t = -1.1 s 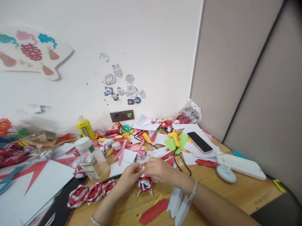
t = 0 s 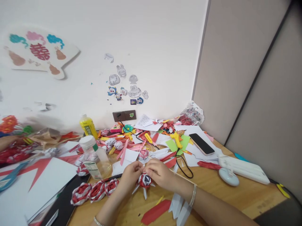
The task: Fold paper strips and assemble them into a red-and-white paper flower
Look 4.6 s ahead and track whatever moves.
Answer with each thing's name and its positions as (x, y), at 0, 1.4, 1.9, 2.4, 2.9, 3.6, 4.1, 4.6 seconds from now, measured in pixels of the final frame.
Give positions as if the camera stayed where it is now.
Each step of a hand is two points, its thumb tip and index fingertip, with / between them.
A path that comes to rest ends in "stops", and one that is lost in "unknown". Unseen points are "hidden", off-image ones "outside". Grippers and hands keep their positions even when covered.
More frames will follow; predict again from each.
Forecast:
red-and-white paper flower with pointed strips: (145, 180) (144, 175) (146, 174) (149, 171) (150, 166) (151, 181) stops
left hand: (147, 167)/(144, 171) (143, 162)/(142, 166) (144, 161)/(142, 166) (149, 163)/(147, 161) (147, 165)/(148, 161) (150, 170)/(148, 175) (149, 172)/(147, 176) (148, 173)/(149, 177)
right hand: (146, 170)/(145, 177) (149, 164)/(145, 158) (150, 161)/(145, 168) (148, 163)/(150, 159) (150, 160)/(150, 160) (147, 171)/(151, 169) (149, 174)/(151, 172) (149, 174)/(147, 173)

